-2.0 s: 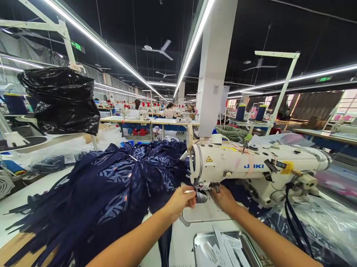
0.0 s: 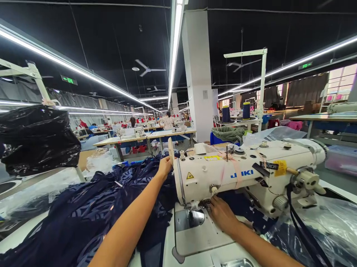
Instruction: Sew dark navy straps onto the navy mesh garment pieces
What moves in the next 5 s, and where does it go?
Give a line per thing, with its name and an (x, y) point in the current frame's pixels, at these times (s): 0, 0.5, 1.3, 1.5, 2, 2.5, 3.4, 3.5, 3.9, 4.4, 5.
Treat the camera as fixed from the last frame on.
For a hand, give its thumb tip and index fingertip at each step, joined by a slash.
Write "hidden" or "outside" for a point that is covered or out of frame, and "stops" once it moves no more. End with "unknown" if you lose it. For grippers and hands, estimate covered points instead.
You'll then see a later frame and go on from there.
black thread snips: hidden hidden hidden hidden hidden hidden (233, 218) (227, 224) (211, 246) (227, 232) (234, 223)
right hand: (209, 207)/(207, 211) (209, 208)/(206, 211) (209, 210)/(210, 213) (211, 211)/(211, 212) (205, 215)/(205, 215) (191, 241)/(198, 245) (238, 220)/(236, 223) (230, 227)/(229, 228) (216, 254)/(218, 260) (229, 236)/(230, 239) (194, 227)/(198, 234)

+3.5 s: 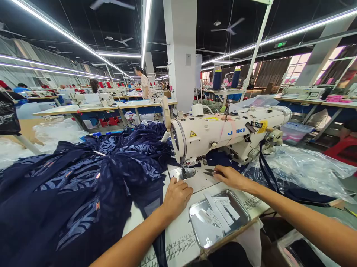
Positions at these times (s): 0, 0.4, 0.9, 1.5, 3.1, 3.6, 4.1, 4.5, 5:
black thread snips: (213, 173) (203, 189) (213, 178) (221, 171) stops
left hand: (191, 189)/(190, 195) (191, 189)/(190, 195) (187, 185)/(188, 190) (187, 179)/(190, 182) (183, 169)/(184, 168) (183, 169)/(185, 169) (184, 172)/(186, 173) (190, 181)/(192, 180) (181, 174)/(184, 174)
right hand: (216, 174)/(215, 176) (206, 193)/(208, 196) (214, 181)/(214, 182) (189, 179)/(192, 183) (186, 169)/(182, 168) (186, 168)/(182, 168) (189, 171)/(187, 172) (195, 178)/(195, 180) unknown

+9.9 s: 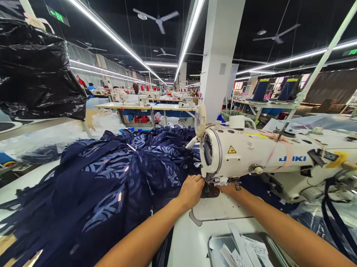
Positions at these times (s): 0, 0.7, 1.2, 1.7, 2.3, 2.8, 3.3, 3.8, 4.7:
left hand: (201, 186)/(203, 189) (199, 188)/(202, 190) (199, 187)/(203, 190) (199, 185)/(202, 188) (200, 184)/(203, 187) (200, 180)/(204, 182) (199, 180)/(203, 181) (199, 182)/(203, 182) (151, 229)/(150, 230)

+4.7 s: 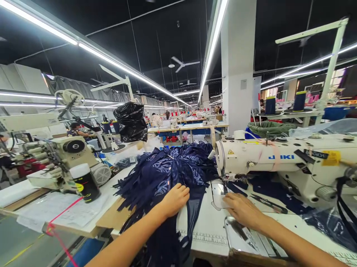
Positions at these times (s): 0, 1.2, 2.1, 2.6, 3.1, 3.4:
navy patterned mesh garment piece: (187, 189) (184, 188) (189, 174) (160, 169) (196, 167) (195, 165)
left hand: (186, 198)/(186, 200) (199, 210)/(202, 218) (188, 184)/(185, 194) (123, 161)/(127, 164) (200, 180)/(190, 184) (227, 189)/(223, 194)
right hand: (230, 206)/(225, 207) (193, 166)/(194, 164) (229, 202)/(223, 200) (236, 206)/(231, 209) (244, 199)/(241, 203) (266, 199)/(267, 205)

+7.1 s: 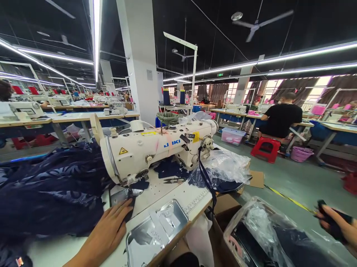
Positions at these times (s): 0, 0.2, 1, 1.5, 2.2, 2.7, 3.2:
navy patterned mesh garment piece: (64, 199) (50, 212) (62, 213) (64, 217) stops
bunch of dark navy strap pieces: (334, 221) (248, 190) (164, 184) (166, 178) stops
left hand: (123, 221)/(133, 210) (121, 225)/(134, 213) (125, 229)/(136, 214) (122, 230)/(135, 217) (132, 235)/(137, 218) (131, 238)/(137, 223) (130, 237)/(137, 223)
right hand: (310, 198)/(307, 205) (236, 182)/(236, 190) (155, 200)/(152, 191) (144, 203)/(140, 205) (138, 205)/(137, 208) stops

